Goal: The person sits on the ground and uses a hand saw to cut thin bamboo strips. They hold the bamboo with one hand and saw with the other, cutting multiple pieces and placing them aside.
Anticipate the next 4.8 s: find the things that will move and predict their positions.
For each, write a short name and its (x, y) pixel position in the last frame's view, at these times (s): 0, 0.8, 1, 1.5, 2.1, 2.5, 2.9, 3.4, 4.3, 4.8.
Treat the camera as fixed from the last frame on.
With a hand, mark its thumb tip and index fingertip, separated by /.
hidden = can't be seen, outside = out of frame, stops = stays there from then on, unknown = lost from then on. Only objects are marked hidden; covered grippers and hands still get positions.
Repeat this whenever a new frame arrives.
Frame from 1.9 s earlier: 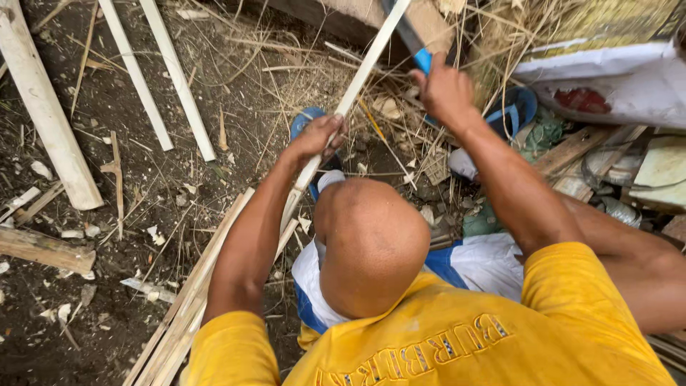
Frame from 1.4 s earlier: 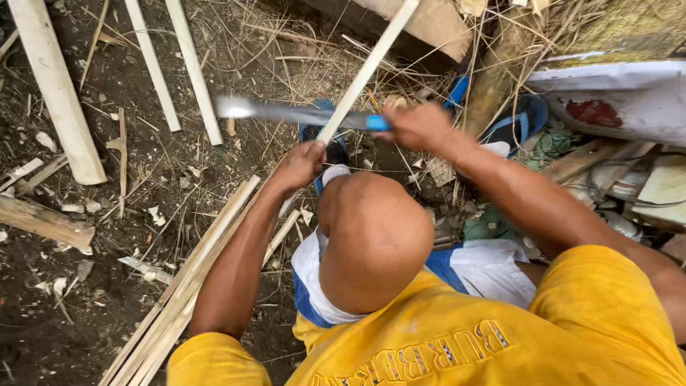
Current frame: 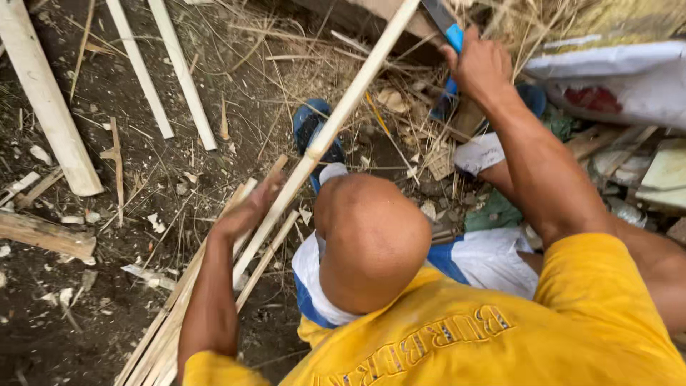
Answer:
machete with blue handle: (446, 24) (400, 66) (429, 28) (390, 59) (392, 77) (464, 21) (472, 29) (509, 26) (430, 61) (423, 53)
long flat bamboo strip: (319, 145) (348, 105) (330, 125) (328, 130) (324, 138) (292, 100) (319, 69) (319, 69) (319, 69) (238, 136)
thin bamboo sliver: hidden hidden hidden hidden hidden hidden (359, 73) (380, 42) hidden hidden
left hand: (270, 187)/(279, 175) (346, 107)/(347, 129) (301, 155)/(303, 174) (317, 157)/(313, 177) (304, 168)/(299, 189) (270, 128)/(265, 111) (348, 87)/(337, 53) (368, 71)/(367, 81) outside (250, 120)/(247, 121)
right hand: (446, 48)/(474, 34) (400, 84)/(418, 85) (432, 59)/(453, 60) (401, 74)/(421, 77) (417, 98)/(440, 91) (462, 45)/(468, 54) (459, 64)/(452, 84) (482, 87)/(482, 45) (427, 105)/(429, 120) (416, 95)/(419, 99)

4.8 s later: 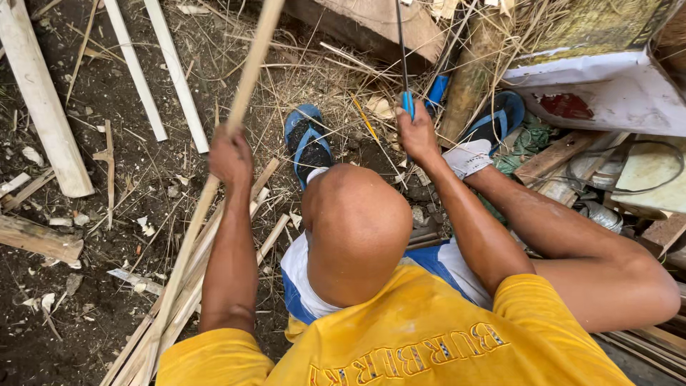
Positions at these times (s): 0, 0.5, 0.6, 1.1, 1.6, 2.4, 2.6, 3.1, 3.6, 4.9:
machete with blue handle: (404, 70) (448, 54) (461, 59) (318, 114) (340, 90) (314, 124) (311, 125) (474, 25) (334, 88) (394, 52)
long flat bamboo strip: (225, 145) (296, 105) (314, 111) (327, 95) (315, 107) (323, 107) (320, 109) (305, 131) (315, 116) (311, 122)
left hand: (238, 131)/(235, 131) (292, 122)/(285, 109) (301, 134)/(298, 126) (301, 134)/(302, 126) (299, 140)/(294, 139) (307, 140)/(307, 146) (302, 144)/(302, 154) (286, 173)/(287, 177) (298, 148)/(291, 148) (292, 157)/(296, 161)
right hand: (398, 109)/(402, 113) (417, 91)/(420, 96) (431, 93)/(434, 98) (368, 129)/(388, 121) (382, 113)/(403, 108) (363, 147)/(384, 132) (364, 148)/(385, 132) (464, 35)/(473, 54) (374, 121)/(396, 115) (403, 82)/(426, 83)

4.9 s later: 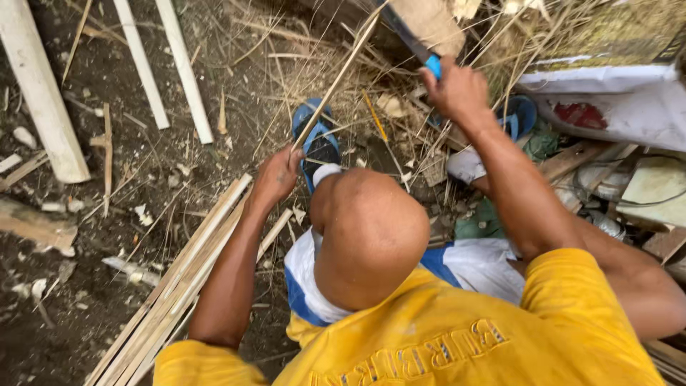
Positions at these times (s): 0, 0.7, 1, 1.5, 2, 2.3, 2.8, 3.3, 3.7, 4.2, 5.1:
machete with blue handle: (409, 41) (445, 13) (402, 25) (399, 32) (443, 78) (443, 56) (391, 55) (323, 135) (321, 130) (348, 109) (354, 74)
long flat bamboo strip: (319, 110) (312, 103) (246, 172) (218, 158) (214, 42) (328, 68) (326, 109) (323, 109) (311, 109) (315, 115) (321, 114)
left hand: (297, 145)/(301, 150) (289, 132)/(288, 133) (317, 136)/(316, 126) (288, 101)/(280, 86) (247, 88)/(254, 75) (310, 108)/(314, 108) (313, 133)/(323, 135) (307, 141)/(306, 151) (283, 163)/(283, 168) (287, 151)/(282, 155) (302, 151)/(292, 157)
right hand: (417, 73)/(440, 75) (445, 36)/(457, 47) (412, 61)/(433, 64) (412, 76)/(426, 85) (432, 93)/(427, 107) (426, 97)/(433, 102) (416, 101)/(432, 96) (375, 150)/(396, 133) (386, 132)/(398, 118) (386, 121)/(406, 109) (386, 119)/(405, 111)

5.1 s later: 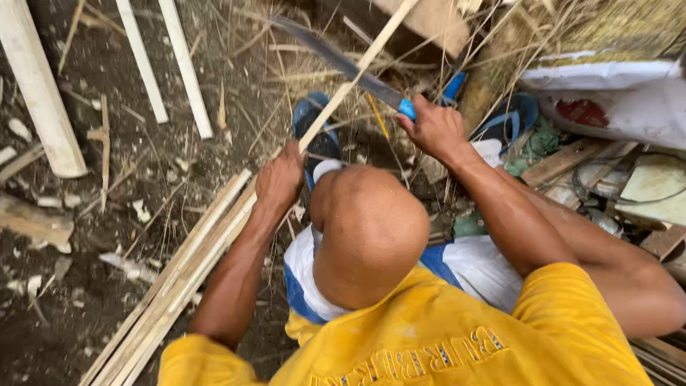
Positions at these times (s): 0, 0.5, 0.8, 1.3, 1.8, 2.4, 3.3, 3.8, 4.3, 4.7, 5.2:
machete with blue handle: (359, 75) (395, 56) (378, 59) (422, 39) (418, 41) (399, 49) (363, 74) (347, 103) (473, 27) (442, 44) (420, 29)
long flat bamboo strip: (325, 114) (324, 117) (325, 117) (347, 102) (327, 95) (322, 114) (320, 116) (318, 117) (313, 120) (362, 52) (311, 110)
left hand: (305, 151)/(294, 156) (301, 154)/(304, 161) (309, 147)/(305, 154) (351, 106)/(342, 90) (305, 133)/(306, 134) (297, 156)/(285, 163) (301, 156)/(299, 163) (293, 147)/(293, 148) (267, 184)/(260, 172) (349, 64)/(360, 35) (281, 157)/(278, 153)
right hand: (390, 121)/(409, 114) (423, 98)/(446, 84) (401, 102)/(421, 103) (436, 75)/(453, 77) (437, 77)/(455, 63) (419, 87)/(443, 88) (389, 108)/(407, 105) (375, 129)/(396, 117) (470, 54)/(488, 61) (438, 63)/(452, 78) (426, 67)/(449, 67)

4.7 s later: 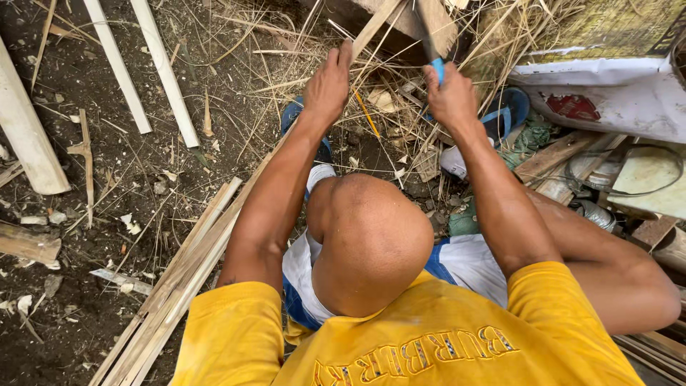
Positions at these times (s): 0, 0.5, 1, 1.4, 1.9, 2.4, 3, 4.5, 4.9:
machete with blue handle: (429, 45) (406, 30) (378, 65) (314, 137) (314, 132) (430, 28) (442, 40) (442, 34) (432, 27)
long flat bamboo strip: (348, 56) (299, 116) (311, 116) (312, 113) (316, 116) (312, 124) stops
left hand: (336, 68)/(346, 38) (271, 165)/(268, 161) (291, 156)/(297, 168) (291, 160)/(294, 168) (298, 158)/(290, 162) (278, 174)/(286, 178) (273, 188)/(275, 194) (292, 170)/(292, 169) (288, 170)/(288, 174)
right hand: (426, 65)/(440, 78) (413, 69)/(437, 67) (401, 102)/(425, 87) (368, 152)/(371, 131) (372, 131)/(390, 118) (436, 58)/(462, 57) (435, 69)/(455, 72) (442, 62)/(462, 69) (430, 50)/(455, 47)

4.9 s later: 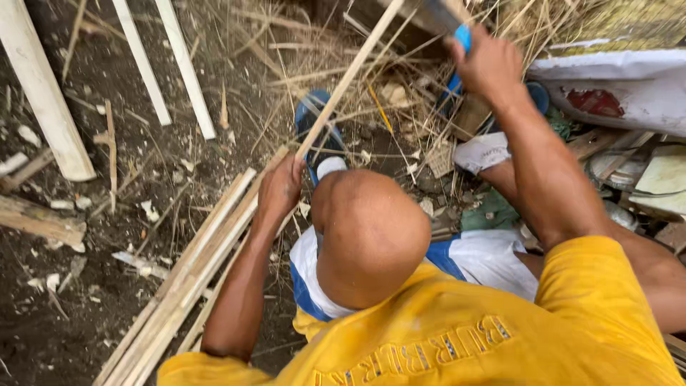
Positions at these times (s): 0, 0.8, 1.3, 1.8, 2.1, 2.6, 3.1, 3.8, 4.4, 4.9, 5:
machete with blue handle: (447, 18) (397, 69) (329, 132) (413, 32) (342, 91) (360, 73) (373, 66) (427, 20) (390, 75) (367, 74) (344, 83)
long flat bamboo strip: (324, 116) (313, 118) (326, 104) (317, 110) (330, 106) (325, 110) (329, 107) (342, 69) (321, 113) (213, 249) (211, 259)
left hand: (299, 162)/(300, 167) (284, 165)/(281, 160) (308, 144)/(300, 144) (296, 161)/(284, 137) (315, 140)/(310, 146) (308, 143)/(303, 148) (309, 141)/(309, 152) (341, 80)/(343, 85) (302, 144)/(301, 141) (280, 190)/(272, 183) (287, 182)/(278, 173)
right hand: (445, 42)/(471, 39) (417, 102)/(438, 105) (384, 146)/(400, 129) (429, 74)/(450, 78) (373, 123)/(390, 109) (387, 121)/(406, 113) (398, 103)/(419, 84) (428, 47)/(443, 55) (415, 104)/(437, 96) (389, 113)/(401, 118) (375, 122)/(388, 126)

